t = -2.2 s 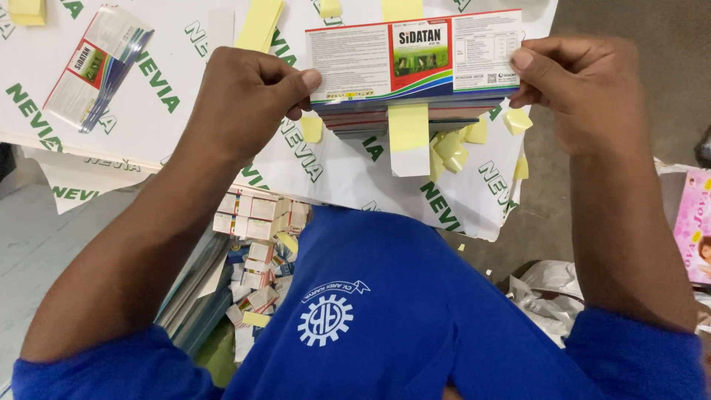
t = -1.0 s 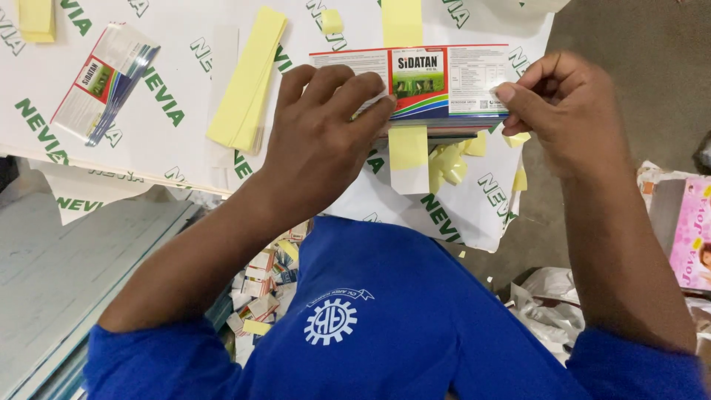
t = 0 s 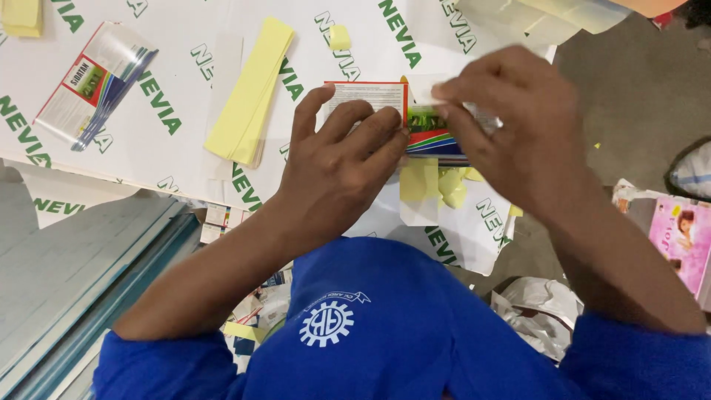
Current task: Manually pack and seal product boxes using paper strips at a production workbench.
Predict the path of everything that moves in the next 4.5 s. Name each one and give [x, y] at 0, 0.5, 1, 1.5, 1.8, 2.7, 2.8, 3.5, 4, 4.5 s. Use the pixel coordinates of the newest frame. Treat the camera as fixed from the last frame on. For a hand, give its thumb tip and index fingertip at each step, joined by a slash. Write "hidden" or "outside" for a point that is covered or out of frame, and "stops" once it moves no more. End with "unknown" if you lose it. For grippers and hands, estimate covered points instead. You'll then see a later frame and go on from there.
stack of SiDATAN labels: [420, 118] [424, 115] [422, 103] [421, 106] [429, 117] [431, 106] [434, 109] [437, 100] stops
yellow and white paper strip: [422, 98] [424, 112] [421, 103] [421, 116] [423, 127] [423, 111] [426, 115] [433, 110] stops
yellow and white paper strip: [248, 89] [248, 89] [248, 89] [248, 89] [248, 89] [248, 89] [248, 89] [248, 89] [255, 71] [223, 51]
left hand: [389, 155]/[399, 135] [395, 154]/[394, 138] [389, 143]/[388, 117] [378, 149]/[397, 124] [381, 158]/[398, 132] [383, 152]/[403, 126] [383, 154]/[406, 129] [225, 121]/[213, 111] [240, 131]/[213, 129] [219, 115]/[209, 128]
right hand: [443, 105]/[446, 97] [428, 136]/[428, 129] [438, 141]/[423, 127] [427, 189]/[436, 188] [430, 122]/[452, 113] [423, 102]/[448, 92] [420, 102]/[453, 65] [545, 138]/[574, 117] [480, 203]/[486, 201] [470, 212]/[475, 206]

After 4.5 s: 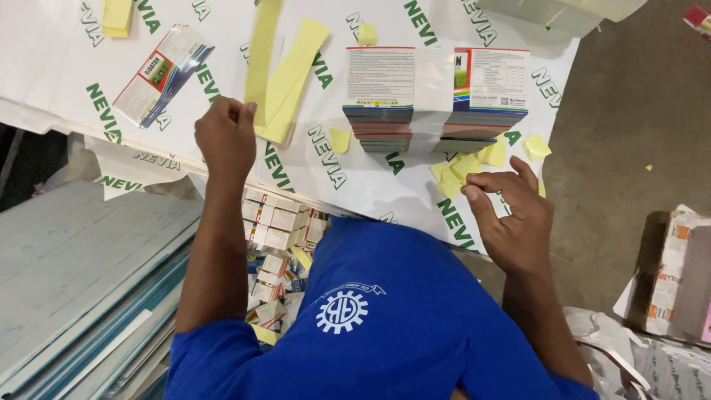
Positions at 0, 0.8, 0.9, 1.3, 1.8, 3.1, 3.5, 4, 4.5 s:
yellow and white paper strip: [262, 56] [487, 91] [481, 91] [450, 84] [459, 90] [437, 87] [445, 94] [457, 81] [438, 101]
small yellow backing paper scrap: hidden hidden hidden hidden hidden hidden [453, 179] [510, 165] [560, 152]
left hand: [255, 107]/[246, 118] [413, 184]/[418, 180] [414, 186]/[418, 187] [421, 169]/[418, 172] [436, 179]/[434, 176] [442, 167]/[441, 159] [439, 171]/[440, 166] [458, 151]/[454, 155] [427, 156]/[426, 171]
right hand: [467, 186]/[472, 182] [445, 170]/[444, 165] [444, 169]/[443, 163] [446, 174]/[476, 140] [448, 173]/[472, 142] [453, 164]/[491, 145] [456, 168]/[460, 148] [460, 160]/[465, 152] [587, 151]/[596, 156]

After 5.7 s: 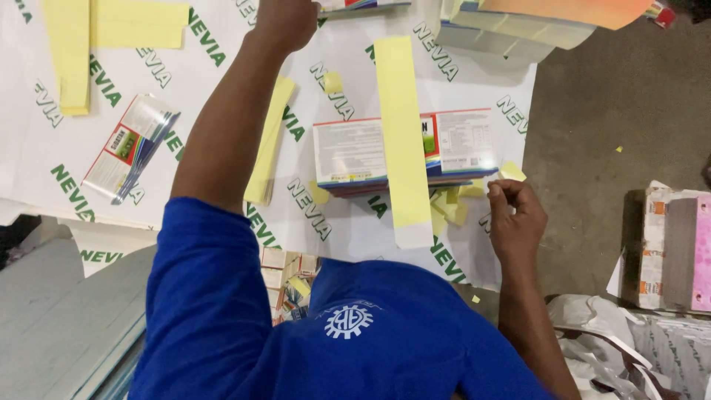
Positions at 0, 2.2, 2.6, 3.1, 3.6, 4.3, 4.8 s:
stack of SiDATAN labels: [358, 6] [435, 104] [404, 165] [401, 171] [398, 162] [388, 150] [383, 140]
left hand: [317, 8]/[308, 1] [337, 131]/[352, 83] [340, 177]/[347, 141] [318, 197]/[277, 149] [291, 186]/[282, 157] [290, 175]/[290, 184] [291, 161]/[289, 170]
right hand: [495, 185]/[497, 184] [510, 150]/[586, 95] [466, 168]/[483, 130] [487, 177]/[525, 119] [493, 164]/[491, 135] [495, 138]/[491, 131] [481, 131]/[481, 125]

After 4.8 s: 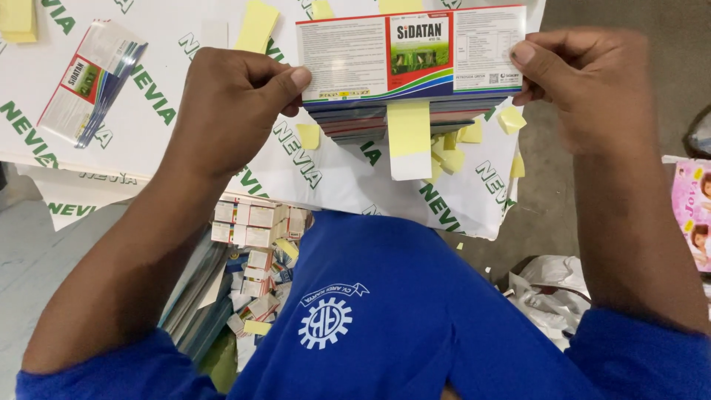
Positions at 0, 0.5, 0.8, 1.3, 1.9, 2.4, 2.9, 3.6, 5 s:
yellow and white paper strip: [409, 136] [409, 136] [409, 136] [409, 136] outside [414, 53] [414, 54] [415, 76] [410, 88]
stack of SiDATAN labels: [412, 54] [409, 56] [414, 60] [417, 63] [422, 67] [412, 64] [413, 61] [413, 70] [417, 69]
left hand: [307, 74]/[302, 89] [306, 76]/[299, 94] [317, 84]/[295, 59] [388, 109]/[392, 88] [383, 113]/[391, 94] [390, 107]/[388, 91] [389, 103]/[384, 89] [381, 113]/[387, 94] [368, 111]/[393, 84]
right hand: [521, 47]/[518, 44] [512, 52]/[515, 52] [515, 58]/[533, 39] [527, 52]/[546, 34] outside [421, 90]/[419, 80] [426, 89]/[416, 86] [419, 169]/[439, 163] [395, 39]/outside

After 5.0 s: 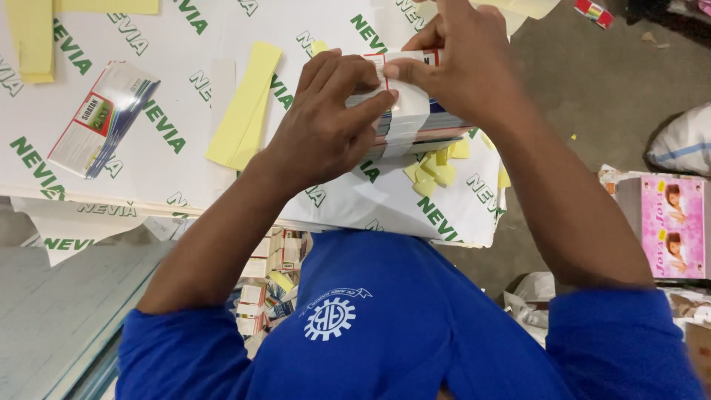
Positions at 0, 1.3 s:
yellow and white paper strip: [407, 98] [384, 120]
stack of SiDATAN labels: [409, 87] [389, 106]
left hand: [369, 124]/[390, 98] [302, 99]/[323, 113]
right hand: [389, 64]/[417, 10] [465, 158]/[458, 120]

